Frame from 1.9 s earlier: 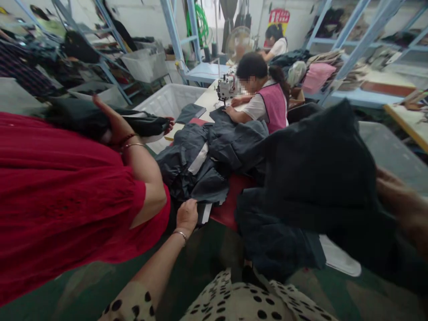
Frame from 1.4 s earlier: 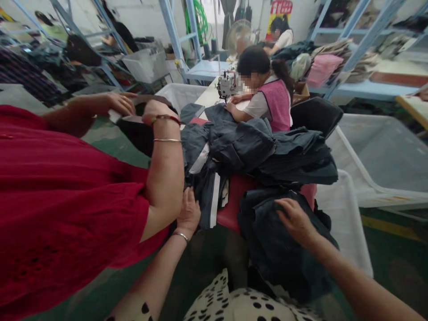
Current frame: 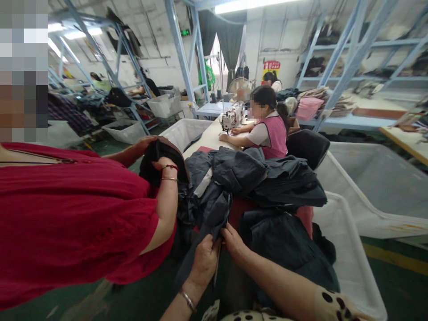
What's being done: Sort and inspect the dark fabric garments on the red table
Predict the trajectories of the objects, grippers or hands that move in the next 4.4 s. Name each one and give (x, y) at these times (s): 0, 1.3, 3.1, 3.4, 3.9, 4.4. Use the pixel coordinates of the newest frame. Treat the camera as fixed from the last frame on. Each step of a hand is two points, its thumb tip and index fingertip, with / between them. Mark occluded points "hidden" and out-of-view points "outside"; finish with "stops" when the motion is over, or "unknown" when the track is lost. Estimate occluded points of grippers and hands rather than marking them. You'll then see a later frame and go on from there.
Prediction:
dark gray fabric garment: (211, 223) (237, 240) (270, 272) (286, 254) (281, 239) (281, 239)
dark gray fabric garment: hidden hidden (213, 214) (214, 212) (217, 205) (213, 255)
left hand: (219, 238)/(222, 235) (202, 171)/(202, 172) (250, 230)/(249, 227) (221, 232)/(223, 231) (212, 214)/(214, 214) (204, 223)/(200, 218)

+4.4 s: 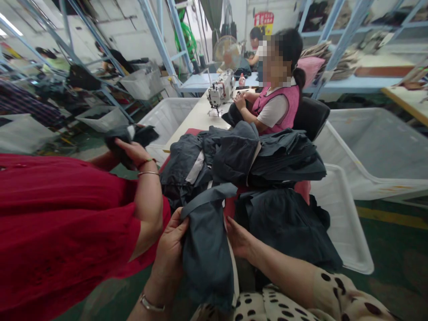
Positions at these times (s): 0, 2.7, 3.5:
dark gray fabric garment: (207, 245) (276, 250) (281, 229)
dark gray fabric garment: hidden (210, 204) (208, 191)
right hand: (226, 217)/(215, 224) (293, 223)/(289, 225) (288, 225)/(282, 219)

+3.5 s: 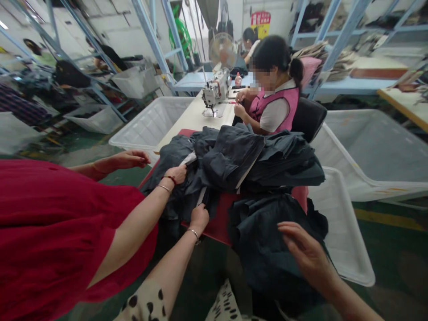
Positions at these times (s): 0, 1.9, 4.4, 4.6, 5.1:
dark gray fabric garment: (199, 198) (209, 264) hidden (288, 263) (306, 301)
dark gray fabric garment: hidden hidden (213, 278) (213, 278) (193, 256)
left hand: (205, 210)/(208, 210) (152, 255)/(157, 249) (231, 206)/(231, 198) (217, 230)/(215, 231) (209, 242)/(208, 244)
right hand: (285, 241)/(279, 232) (253, 227)/(243, 219) (302, 230)/(295, 228) (312, 230)/(313, 217) (266, 237)/(262, 232)

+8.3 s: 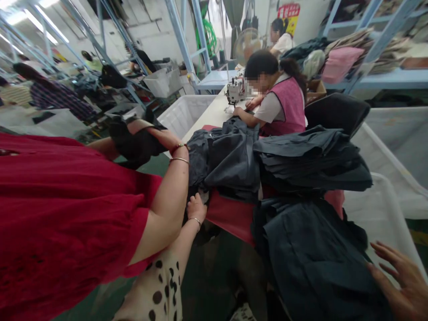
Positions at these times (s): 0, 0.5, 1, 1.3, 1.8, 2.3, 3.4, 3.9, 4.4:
dark gray fabric garment: (199, 192) (200, 193) (206, 205) (212, 216) (226, 225) (241, 235) (271, 264) outside (316, 262)
right hand: (371, 266)/(371, 246) (303, 276)/(293, 266) (262, 276)/(252, 272) (237, 219)/(225, 196) (244, 189)/(241, 185) (268, 226)/(262, 236) (350, 308)/(336, 302) (307, 260)/(293, 250) (360, 249)/(360, 235)

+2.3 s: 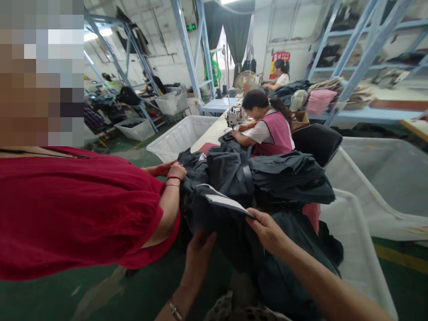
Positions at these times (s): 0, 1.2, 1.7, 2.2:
dark gray fabric garment: (227, 227) (243, 241) (249, 294) (291, 263)
left hand: (216, 233)/(211, 229) (212, 219)/(215, 227) unknown
right hand: (244, 217)/(241, 227) (284, 261)/(280, 262) (268, 241)/(262, 238) (320, 248)/(323, 238)

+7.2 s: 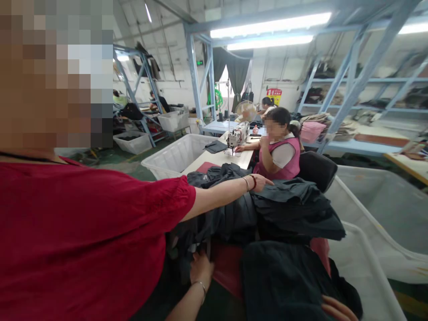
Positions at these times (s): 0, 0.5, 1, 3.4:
dark gray fabric garment: (197, 245) (196, 271) outside outside
left hand: (210, 263)/(205, 253) (201, 272)/(203, 276) unknown

